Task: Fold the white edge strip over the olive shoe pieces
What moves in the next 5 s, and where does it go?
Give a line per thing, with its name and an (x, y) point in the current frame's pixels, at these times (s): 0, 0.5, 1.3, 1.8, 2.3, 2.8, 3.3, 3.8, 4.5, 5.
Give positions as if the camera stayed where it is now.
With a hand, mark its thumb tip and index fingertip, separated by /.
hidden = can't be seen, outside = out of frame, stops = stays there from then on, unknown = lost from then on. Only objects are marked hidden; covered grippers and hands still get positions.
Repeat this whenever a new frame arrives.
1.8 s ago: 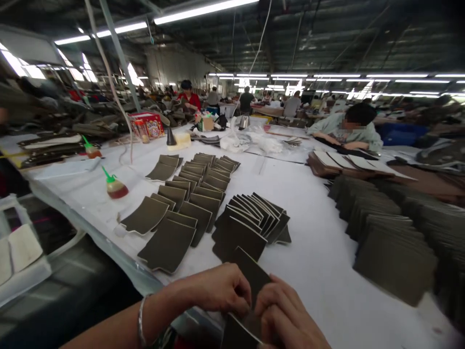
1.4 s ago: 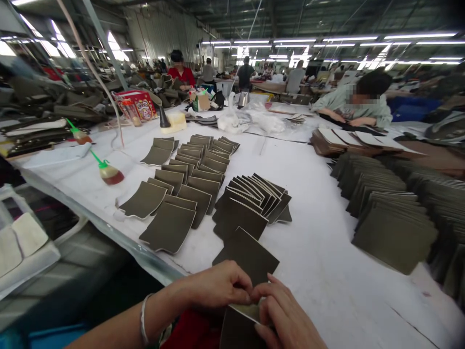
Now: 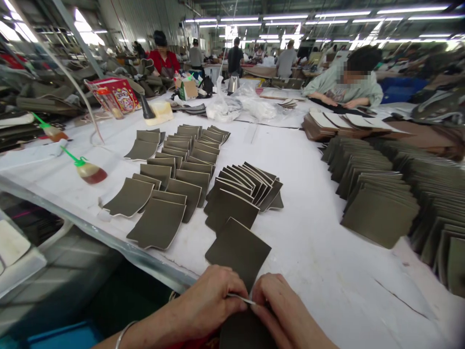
olive shoe piece with white edge: (244, 328) (247, 331) (259, 334) (267, 314) (267, 332) (265, 337) (268, 290) (370, 246) (359, 273) (359, 273)
olive shoe piece with white edge: (238, 252) (238, 252) (238, 252) (238, 252) (238, 252) (238, 252) (238, 252) (246, 250) (250, 296) (241, 306)
left hand: (246, 309)/(252, 313) (244, 309)/(248, 322) (254, 306)/(252, 325) (254, 316)/(249, 315) (262, 313)/(254, 327) (263, 315)/(258, 326) (248, 288)/(246, 297) (229, 237)/(229, 231) (245, 271)/(245, 277) (245, 279)/(244, 282)
right hand: (258, 303)/(260, 315) (254, 308)/(256, 315) (272, 313)/(271, 321) (270, 312)/(271, 323) (271, 311)/(280, 333) (271, 309)/(281, 331) unknown

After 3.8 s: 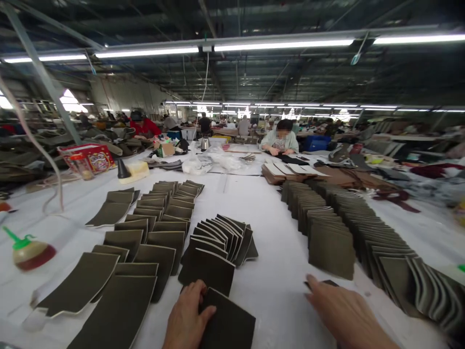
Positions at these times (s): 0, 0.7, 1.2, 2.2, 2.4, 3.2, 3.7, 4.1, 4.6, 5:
olive shoe piece with white edge: (328, 285) (311, 314) stops
olive shoe piece with white edge: (227, 323) outside outside outside outside outside outside outside outside outside
left hand: (207, 310)/(207, 299) outside outside outside (220, 333)/(219, 347) outside outside outside outside outside
right hand: (298, 294)/(299, 291) outside outside outside outside outside outside outside outside outside

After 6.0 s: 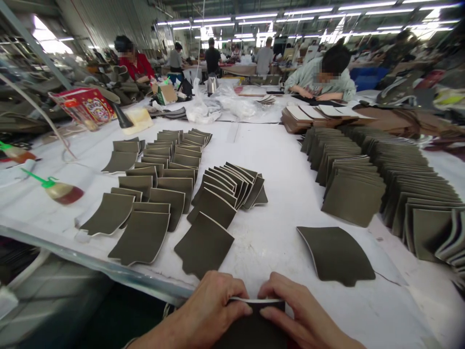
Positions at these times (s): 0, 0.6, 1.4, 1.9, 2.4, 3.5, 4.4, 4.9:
olive shoe piece with white edge: (254, 326) (255, 326) (251, 317) (270, 296) (339, 253) stops
olive shoe piece with white edge: (204, 244) (204, 244) (204, 244) (204, 244) (214, 257) (233, 291) (228, 301) (226, 307)
left hand: (247, 310)/(250, 315) (249, 287)/(247, 305) (246, 303)/(235, 321) (237, 268)/(240, 274) (203, 243)/(196, 223) (223, 269)/(225, 276) (229, 276)/(223, 282) (219, 249)/(214, 248)
right hand: (264, 306)/(264, 307) (256, 300)/(266, 313) (263, 300)/(270, 321) unknown

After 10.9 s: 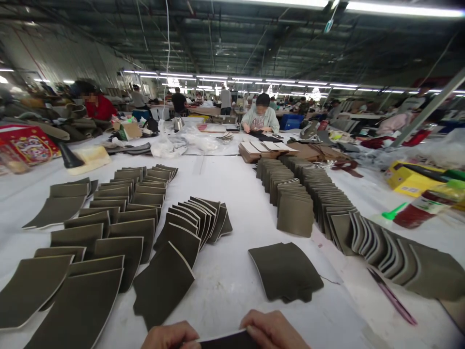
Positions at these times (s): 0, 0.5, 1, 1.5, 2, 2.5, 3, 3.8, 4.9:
olive shoe piece with white edge: (229, 342) (258, 301) (280, 269) stops
olive shoe piece with white edge: (163, 284) (171, 279) (182, 304) (209, 331) outside outside outside outside outside

